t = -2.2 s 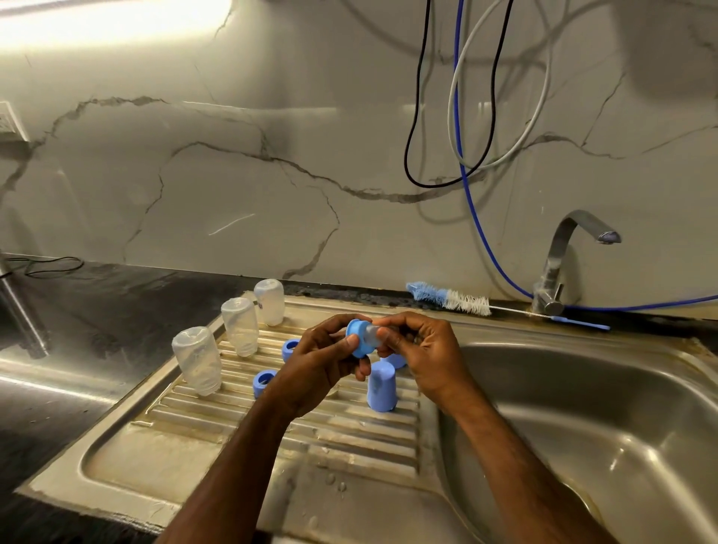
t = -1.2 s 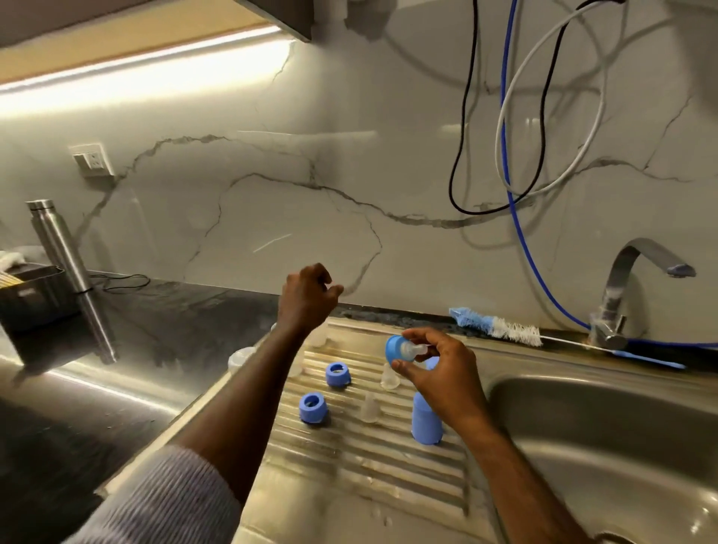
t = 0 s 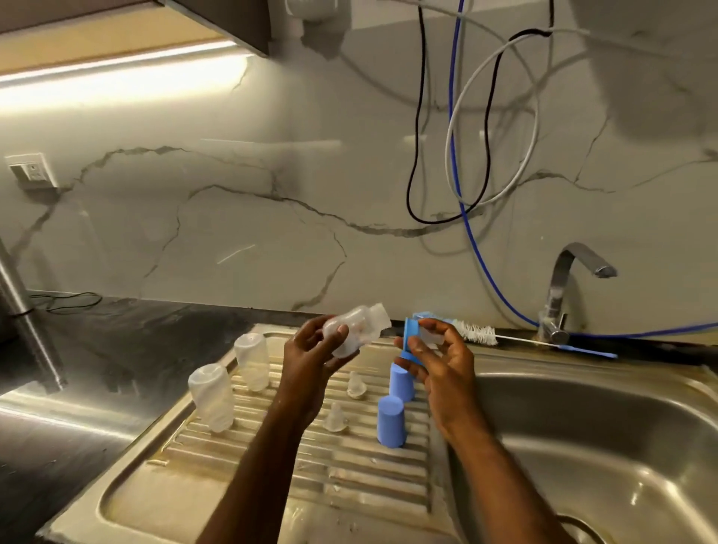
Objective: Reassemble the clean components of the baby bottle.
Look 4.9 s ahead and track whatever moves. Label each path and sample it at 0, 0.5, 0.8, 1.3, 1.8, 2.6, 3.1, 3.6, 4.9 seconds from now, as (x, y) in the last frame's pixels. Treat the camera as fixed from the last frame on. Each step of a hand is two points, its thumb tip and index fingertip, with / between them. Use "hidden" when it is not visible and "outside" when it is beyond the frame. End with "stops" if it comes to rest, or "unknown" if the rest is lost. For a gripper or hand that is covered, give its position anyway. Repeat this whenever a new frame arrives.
bright blue collar with teat: (413, 340) (394, 350) (391, 351) (392, 341) (404, 347) (384, 336) (383, 340) (383, 337) (363, 338)
small clear baby bottle: (357, 329) (357, 359) (355, 366) (359, 365) (370, 365) (363, 369) (360, 373) (355, 360) (341, 351)
left hand: (349, 329)/(343, 322) (383, 382)/(364, 337) (383, 386)/(364, 344) (390, 378)/(376, 325) (394, 368)/(381, 339) (369, 348)/(375, 346) (362, 339)/(376, 358) (381, 365)/(371, 339) (361, 359)/(341, 331)
right hand: (411, 341)/(419, 324) (394, 360)/(396, 337) (392, 361)/(397, 332) (389, 344)/(396, 350) (411, 327)/(397, 314) (386, 341)/(382, 322) (382, 337)/(377, 325) (383, 340)/(382, 323) (414, 330)/(415, 311)

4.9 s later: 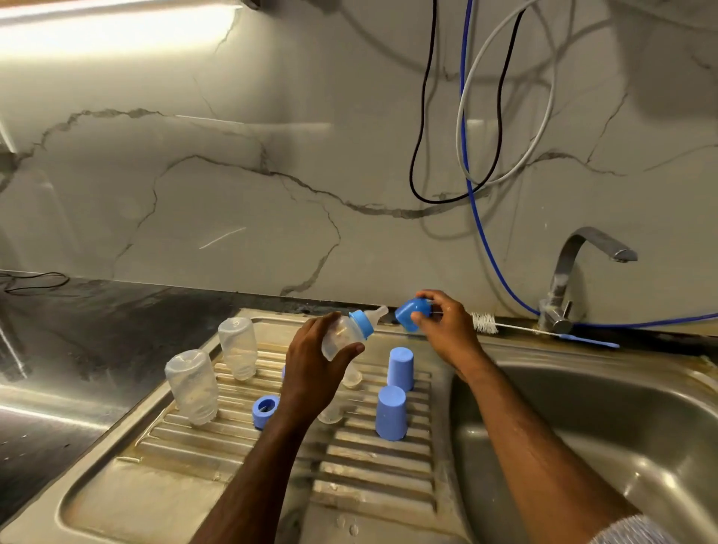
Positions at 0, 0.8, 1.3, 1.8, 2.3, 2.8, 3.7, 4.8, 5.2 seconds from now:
bright blue collar with teat: (363, 323) (367, 325) (338, 312) (327, 288) hidden hidden hidden hidden hidden
small clear baby bottle: (341, 337) (346, 338) (322, 329) (313, 313) (288, 325) stops
bright blue dome cap: (412, 314) (381, 318) (348, 302) (338, 276) (287, 293) stops
periwinkle collar ring: (284, 371) (284, 371) (284, 371) (284, 371) (284, 371) (284, 371) (303, 375) (373, 348) (373, 352)
clear silicone teat: (351, 375) (351, 375) (351, 375) (351, 375) (351, 375) (351, 374) (350, 372) (373, 343) (375, 348)
left hand: (361, 346)/(339, 315) (366, 349)/(348, 318) (345, 332)/(324, 308) (318, 311)/(297, 293) (215, 308)/(219, 306) (229, 306)/(233, 302) (308, 377)/(303, 351) (385, 361)/(369, 329) (386, 362)/(382, 332)
right hand: (416, 316)/(417, 296) (383, 319)/(393, 302) (352, 301)/(362, 282) (330, 291)/(350, 260) (282, 310)/(294, 283) (273, 315)/(290, 286) (344, 370)/(344, 362) (382, 359)/(387, 323) (370, 348)/(370, 328)

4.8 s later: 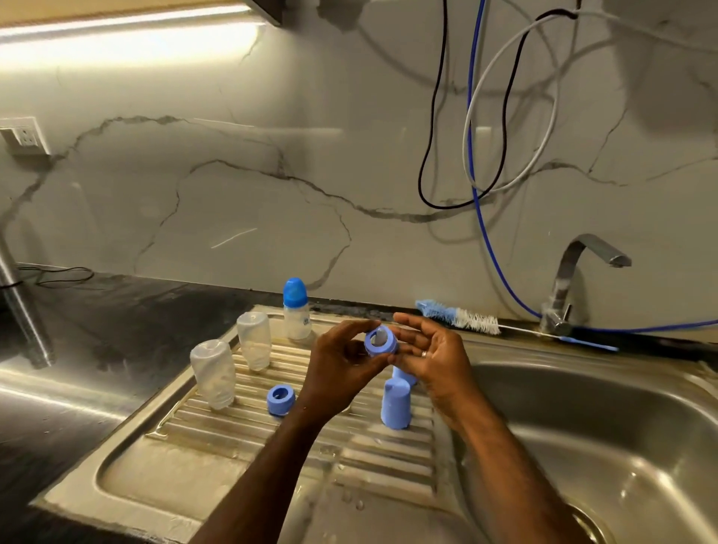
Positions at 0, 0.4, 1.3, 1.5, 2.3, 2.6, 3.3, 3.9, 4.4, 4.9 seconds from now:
left hand: (391, 354)/(377, 324) (392, 355)/(389, 327) (387, 349)/(381, 320) (383, 344)/(376, 320) (374, 335)/(389, 325) (363, 318)/(387, 341) (386, 354)/(395, 333) (386, 343)/(390, 330) (369, 325)/(386, 336) (362, 329)/(392, 337)
right hand: (389, 352)/(394, 319) (377, 342)/(377, 324) (387, 330)/(383, 325) (396, 332)/(384, 324) (397, 331)/(396, 327) (383, 344)/(381, 328) (391, 342)/(389, 335) (386, 344)/(384, 331) (382, 346)/(382, 331) (380, 341)/(378, 334)

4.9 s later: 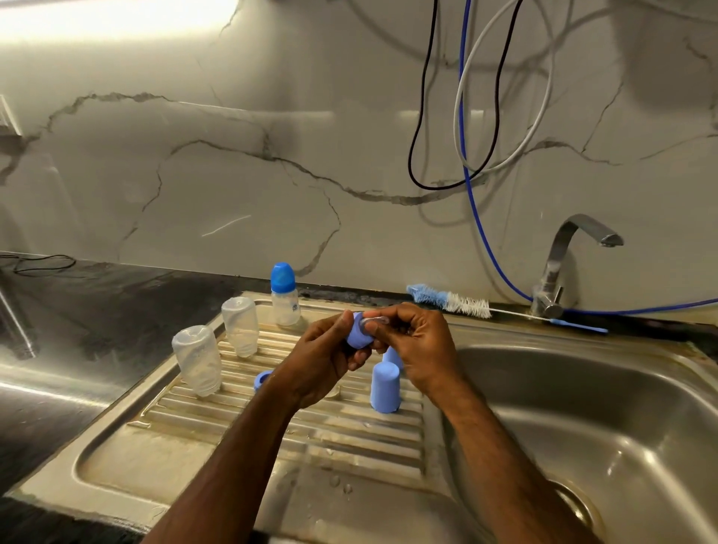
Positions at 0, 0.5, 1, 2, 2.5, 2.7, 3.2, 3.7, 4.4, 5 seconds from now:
periwinkle collar ring: (358, 331) (351, 330) (338, 340) (407, 303) (401, 314) (397, 316) (400, 314) (400, 317) (417, 311) (419, 303)
clear silicone teat: (374, 323) (365, 324) (349, 335) (425, 300) (420, 311) (417, 314) (420, 312) (420, 316) (434, 307) (441, 293)
clear baby bottle: (240, 326) (240, 326) (241, 335) (365, 304) (361, 316) (357, 318) (359, 316) (359, 319) (378, 321) (381, 318)
left hand: (349, 312)/(380, 320) (341, 309)/(355, 339) (266, 324)/(254, 284) (355, 307)/(353, 289) (369, 335)/(354, 304) (362, 329)/(353, 301) (365, 330)/(354, 302) (362, 323)/(355, 307) (394, 342)/(370, 310) (393, 338)/(376, 312)
right hand: (368, 324)/(367, 318) (341, 333)/(352, 311) (328, 348)/(337, 326) (413, 302)/(413, 288) (403, 319)/(408, 294) (400, 327)/(402, 300) (403, 324)/(404, 296) (403, 323)/(405, 300) (436, 292)/(418, 281) (424, 282)/(408, 270)

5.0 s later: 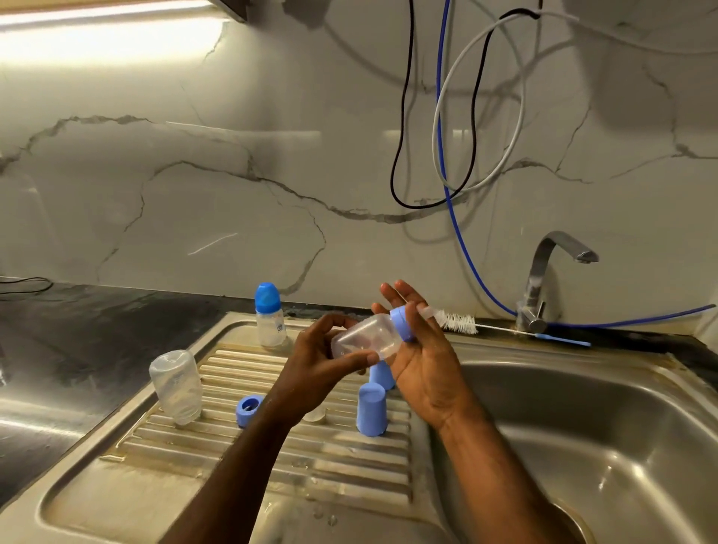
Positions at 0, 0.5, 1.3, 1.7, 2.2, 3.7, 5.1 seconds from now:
periwinkle collar ring: (403, 323) (395, 318) (389, 315) (387, 319) (354, 327) (366, 338) hidden
clear silicone teat: (424, 313) (416, 306) (406, 307) (405, 313) (371, 321) hidden hidden
clear baby bottle: (365, 339) (361, 336) (358, 343) (353, 338) (323, 340) (334, 347) (328, 337)
tall periwinkle cap: (381, 375) (381, 375) (381, 375) (381, 375) (381, 367) (388, 332) (334, 297)
left hand: (378, 359)/(361, 332) (380, 353)/(356, 327) (364, 337)/(368, 340) (364, 347)/(352, 325) (334, 349)/(319, 322) (344, 361)/(333, 329) (303, 341)/(296, 339)
right hand: (406, 302)/(392, 289) (400, 314)/(395, 306) (393, 319)/(387, 300) (389, 323)/(389, 303) (388, 362)/(381, 343) (392, 331)/(405, 320) (324, 328)/(341, 296)

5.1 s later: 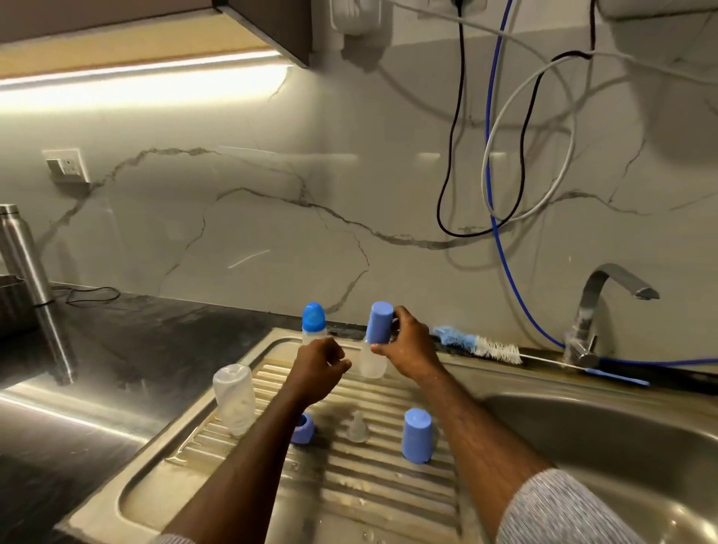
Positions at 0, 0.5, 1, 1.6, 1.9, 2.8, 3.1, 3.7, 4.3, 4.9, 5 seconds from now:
periwinkle collar ring: (302, 428) (302, 428) (302, 428) (306, 430) (314, 432) (412, 370) (414, 371) (413, 371) (415, 377) (418, 383) (419, 383)
clear silicone teat: (357, 427) (357, 427) (357, 427) (359, 415) (385, 388) (422, 374) (409, 365) (413, 362) (419, 365) (420, 375) (422, 377)
left hand: (348, 362)/(342, 359) (340, 368)/(335, 364) (333, 396)/(332, 378) (315, 427)/(319, 392) (327, 437)/(323, 390) (414, 382)/(407, 350) (415, 383)/(405, 351) (419, 381)/(406, 345) (407, 369)/(415, 350) (406, 371)/(421, 361) (408, 363)/(423, 366)
right hand: (370, 350)/(385, 320) (363, 346)/(381, 324) (364, 402)/(359, 379) (356, 412)/(353, 402) (383, 389)/(384, 382) (412, 378)/(417, 359) (419, 376)/(425, 349) (416, 361)/(421, 362) (422, 356)/(423, 353) (425, 372)/(425, 362) (427, 375)/(426, 364)

